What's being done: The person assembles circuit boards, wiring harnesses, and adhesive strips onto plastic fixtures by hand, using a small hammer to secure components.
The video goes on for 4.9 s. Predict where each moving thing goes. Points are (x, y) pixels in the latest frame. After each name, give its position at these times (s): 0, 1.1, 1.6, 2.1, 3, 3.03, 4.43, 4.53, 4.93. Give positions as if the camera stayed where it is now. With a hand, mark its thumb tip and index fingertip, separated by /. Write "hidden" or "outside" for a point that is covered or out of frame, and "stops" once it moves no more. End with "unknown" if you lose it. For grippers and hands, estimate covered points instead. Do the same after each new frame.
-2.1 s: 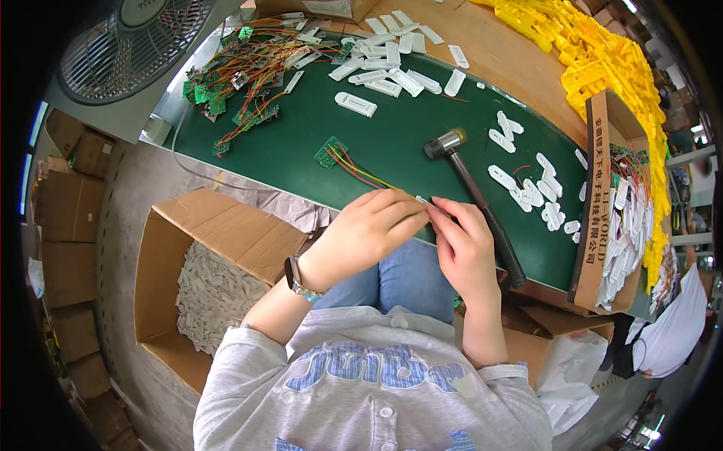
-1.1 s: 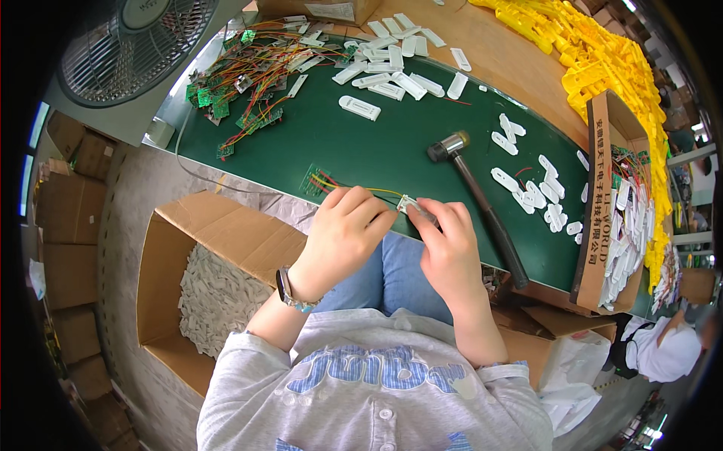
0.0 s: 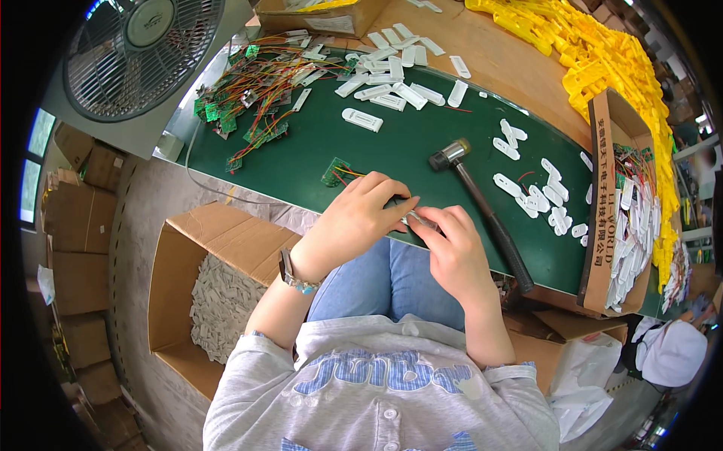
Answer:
small black-handled hammer: (479, 200) (479, 200) (479, 200) (479, 200) (479, 200) (479, 200) (479, 200) (480, 195) (505, 213)
green circuit board with wires and strip: (357, 175) (369, 177) (374, 176) (371, 173) (359, 181) stops
white plastic housing cover: hidden hidden (383, 58) (444, 174) (413, 216) (413, 216) (424, 224) stops
left hand: (397, 230)/(416, 202) (409, 226)/(420, 205) (418, 227)/(423, 207) (412, 227)/(422, 205) (404, 237)/(417, 188) (404, 237)/(415, 188) (404, 231)/(409, 213) stops
right hand: (425, 239)/(414, 221) (418, 106)/(413, 103) (384, 49)/(384, 42) (450, 180)/(448, 170) (432, 240)/(424, 222) (430, 241)/(423, 223) (451, 236)/(449, 218) (483, 233)/(494, 219) (493, 268)/(504, 264)

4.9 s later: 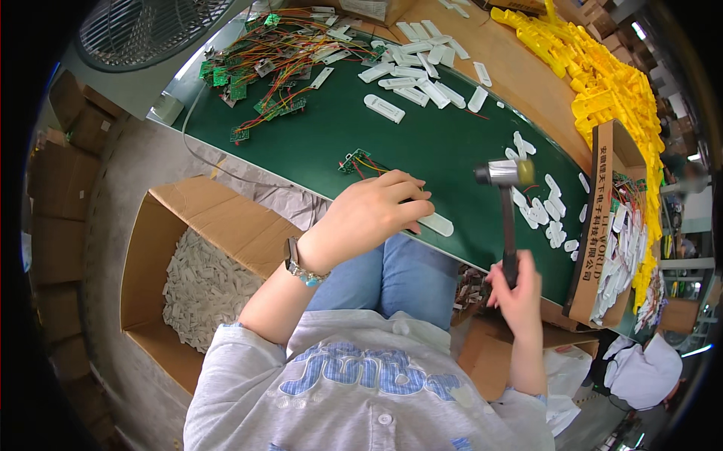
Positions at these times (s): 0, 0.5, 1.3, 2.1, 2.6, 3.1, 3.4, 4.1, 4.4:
small black-handled hammer: (508, 220) (490, 261) (526, 225) (504, 204) stops
green circuit board with wires and strip: (374, 168) (373, 167) (371, 167) (585, 144) hidden hidden hidden hidden hidden
white plastic housing base: (436, 224) (436, 223) (431, 219) (606, 119) hidden hidden hidden hidden hidden
white plastic housing cover: (436, 223) (436, 222) (431, 218) (606, 118) hidden hidden hidden hidden hidden
white plastic housing base: hidden hidden hidden hidden hidden (443, 96) (454, 183) (450, 220) (447, 232)
green circuit board with wires and strip: (275, 108) (275, 108) (275, 108) (275, 108) (275, 108) (275, 108) (275, 108) (306, 84) (331, 149)
left hand: (416, 228)/(424, 211) (416, 229)/(422, 211) (419, 236)/(418, 186) (353, 147)/(356, 133) (364, 147)/(367, 131) (364, 153)/(371, 133) (368, 150)/(370, 131) (328, 76)/(331, 61) (385, 169)/(396, 157)
right hand: (490, 272)/(501, 268) (490, 299)/(502, 288) (499, 274)/(518, 258) (600, 144)/(605, 120) (619, 168)/(621, 159) (448, 90)/(444, 80) (462, 174)/(454, 153) (454, 220)/(450, 199) (451, 234)/(443, 210)

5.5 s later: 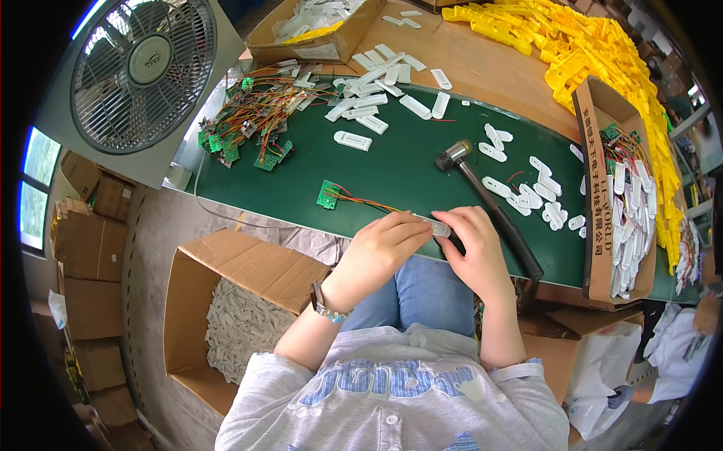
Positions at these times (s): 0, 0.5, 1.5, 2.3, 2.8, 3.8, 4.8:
white plastic housing base: (436, 229) (426, 230) (419, 234) stops
green circuit board with wires and strip: (364, 202) (348, 201) (343, 217) (396, 230) (399, 233) (370, 192) (375, 195)
left hand: (412, 248)/(427, 231) (391, 233)/(399, 222) (396, 237)/(392, 228) (395, 252)/(392, 246) (396, 251)/(398, 221) (399, 256)/(399, 230) (399, 248)/(403, 221)
right hand: (440, 239)/(437, 216) (445, 244)/(425, 229) (439, 245)/(415, 237) stops

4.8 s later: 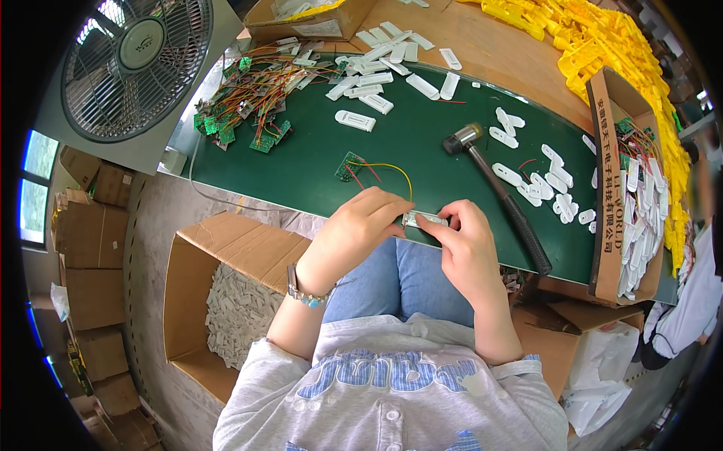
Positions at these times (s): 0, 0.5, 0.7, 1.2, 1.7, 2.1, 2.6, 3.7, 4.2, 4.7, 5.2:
white plastic housing base: (425, 221) (427, 220) (425, 220) (431, 217) (437, 220) (444, 222) (440, 221) (435, 223) stops
green circuit board with wires and strip: (378, 178) (380, 177) (379, 176) (385, 174) (385, 174) (394, 172) (388, 174) (382, 173) stops
white plastic housing cover: hidden hidden hidden hidden hidden (371, 89) (422, 114) (445, 195) (432, 220) (435, 216) (430, 221)
left hand: (402, 235)/(407, 206) (406, 234)/(418, 206) (404, 234)/(417, 208) (406, 231)/(419, 209) (414, 230)/(423, 211) (420, 233)/(429, 211) (415, 234)/(424, 212) (410, 232)/(419, 204) stops
right hand: (442, 238)/(421, 219) (441, 236)/(420, 219) (439, 232)/(418, 219) (442, 229)/(424, 223) (406, 142)/(404, 141) (365, 87)/(366, 77) (433, 122)/(424, 109) (459, 209)/(450, 194) (444, 235)/(426, 218) (446, 232)/(433, 215) (443, 234)/(427, 221)

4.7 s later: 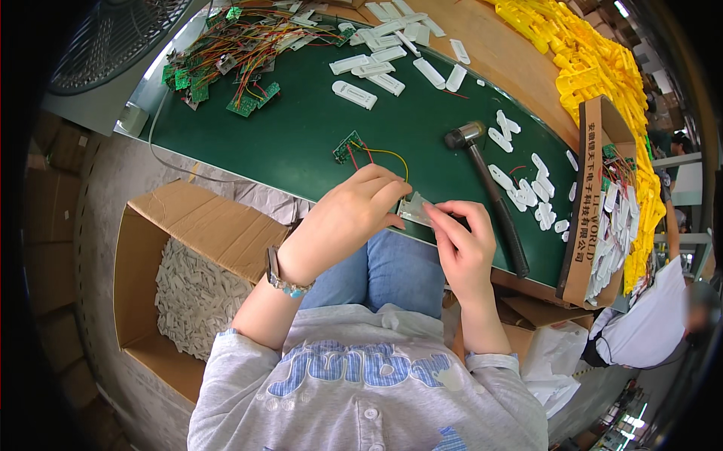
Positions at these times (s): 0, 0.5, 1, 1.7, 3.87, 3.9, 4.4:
small black-handled hammer: (489, 187) (489, 187) (489, 187) (514, 239) (478, 210) stops
white plastic housing base: (416, 215) (414, 215) (421, 214) (420, 206) (341, 238) (340, 238) (334, 241)
green circuit board with wires and strip: (371, 157) (368, 158) (370, 155) (372, 151) (358, 196) (357, 195) (344, 196)
white plastic housing cover: (420, 207) (414, 213) (421, 213) (420, 205) (341, 238) (340, 238) (334, 241)
left hand: (396, 224)/(407, 192) (395, 226)/(406, 193) (398, 222)/(406, 206) (397, 214)/(407, 196) (355, 148)/(367, 135) stops
right hand: (431, 226)/(423, 208) (427, 227)/(415, 213) (466, 225)/(472, 206) (499, 288)/(511, 276) (356, 243)/(367, 229) (354, 252)/(364, 240) (325, 222)/(310, 212)

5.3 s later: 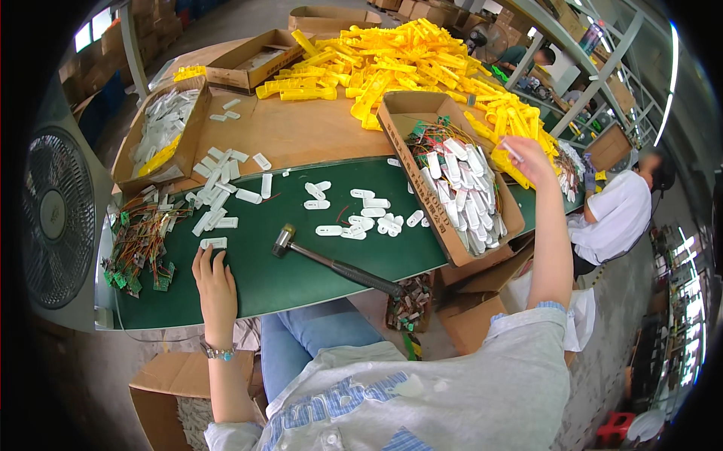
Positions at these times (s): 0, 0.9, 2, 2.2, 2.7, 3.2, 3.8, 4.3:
green circuit board with wires and strip: hidden (182, 219) (198, 235) (217, 250) (200, 249) stops
green circuit board with wires and strip: hidden hidden hidden hidden (157, 214) (94, 166) (176, 265) (190, 283)
white plastic housing piece: hidden hidden hidden hidden hidden hidden (181, 194) (213, 194)
left hand: (224, 268)/(219, 253) (247, 283)/(238, 257) (226, 270)/(216, 252) (199, 247)/(192, 229) (160, 201)/(161, 198) (68, 153)/(74, 146) (181, 260)/(181, 251) (204, 265)/(199, 253)
right hand: (506, 139)/(499, 140) (274, 114)/(260, 111) (206, 219)/(204, 209) (220, 245)/(217, 233) (238, 174)/(232, 172) (183, 193)/(183, 194) (190, 187)/(189, 188) (219, 198)/(212, 192)

